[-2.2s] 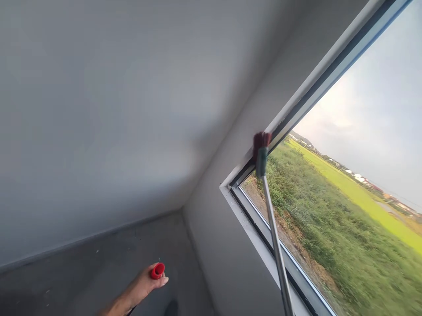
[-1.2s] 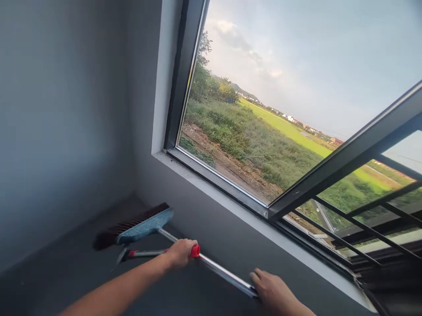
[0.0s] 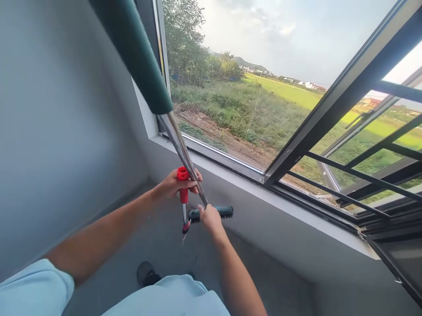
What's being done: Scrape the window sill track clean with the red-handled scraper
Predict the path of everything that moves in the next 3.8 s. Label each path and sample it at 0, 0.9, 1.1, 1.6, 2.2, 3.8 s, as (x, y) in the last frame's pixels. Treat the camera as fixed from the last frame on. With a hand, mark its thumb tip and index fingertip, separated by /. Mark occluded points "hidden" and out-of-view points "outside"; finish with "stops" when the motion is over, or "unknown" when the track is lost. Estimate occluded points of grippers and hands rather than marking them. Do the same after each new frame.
broom with green grip and metal pole: (198, 186) (137, 166) (136, 161) (139, 164) (146, 161) (153, 166)
red-handled scraper: (184, 198) (232, 229) (229, 220) (240, 204) (245, 200) (252, 193)
left hand: (197, 183)/(198, 179) (147, 172)/(147, 175) (145, 171)/(145, 174) (152, 168)/(150, 171) (159, 167)/(157, 171) (167, 171)/(164, 174)
right hand: (199, 206)/(201, 209) (231, 225)/(226, 221) (229, 211)/(232, 211) (239, 200)/(240, 200) (243, 197)/(244, 195) (249, 189)/(248, 189)

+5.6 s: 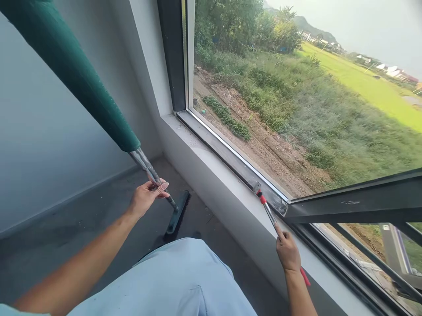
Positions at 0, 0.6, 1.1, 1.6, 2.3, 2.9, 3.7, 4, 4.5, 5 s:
broom with green grip and metal pole: (152, 176) (158, 176) (151, 175) (156, 175) (159, 172) (139, 168) (107, 145) (103, 142) (95, 141) (88, 143)
red-handled scraper: (280, 232) (268, 224) (266, 204) (269, 201) (271, 197) (253, 180) (206, 132) (197, 125) (193, 121) (189, 129)
left hand: (168, 185)/(166, 183) (171, 185)/(170, 184) (163, 184)/(163, 184) (168, 181)/(167, 182) (171, 179)/(170, 180) (155, 176)/(156, 176) (116, 148)/(121, 152) (110, 142)/(115, 147) (102, 141)/(110, 146) (94, 144)/(103, 149)
right hand: (280, 237)/(275, 224) (268, 229)/(265, 217) (266, 208)/(265, 200) (269, 201)/(267, 193) (271, 197)/(269, 190) (252, 181)/(251, 175) (204, 132)/(207, 131) (194, 126)/(198, 124) (191, 121)/(194, 119) (187, 131)/(188, 130)

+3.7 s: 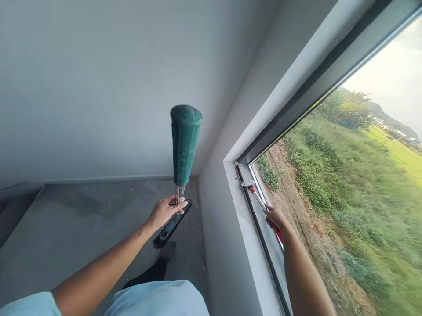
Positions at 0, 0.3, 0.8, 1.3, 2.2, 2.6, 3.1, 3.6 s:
broom with green grip and metal pole: (180, 192) (178, 184) (172, 178) (166, 176) (160, 177) (166, 177) (163, 176) (161, 176)
red-handled scraper: (265, 209) (257, 192) (256, 187) (250, 198) (233, 191) (234, 191) (228, 187) (225, 187)
left hand: (186, 203)/(186, 201) (184, 191)/(183, 191) (178, 185)/(178, 186) (171, 183)/(172, 184) (162, 182)/(163, 183) (167, 182)/(168, 183) (167, 180)/(168, 181) (165, 180)/(165, 183)
right hand: (264, 210)/(265, 205) (255, 194)/(257, 190) (255, 188)/(256, 184) (248, 199)/(248, 197) (231, 187)/(231, 192) (230, 186)/(231, 190) (227, 185)/(228, 189) (225, 183)/(228, 185)

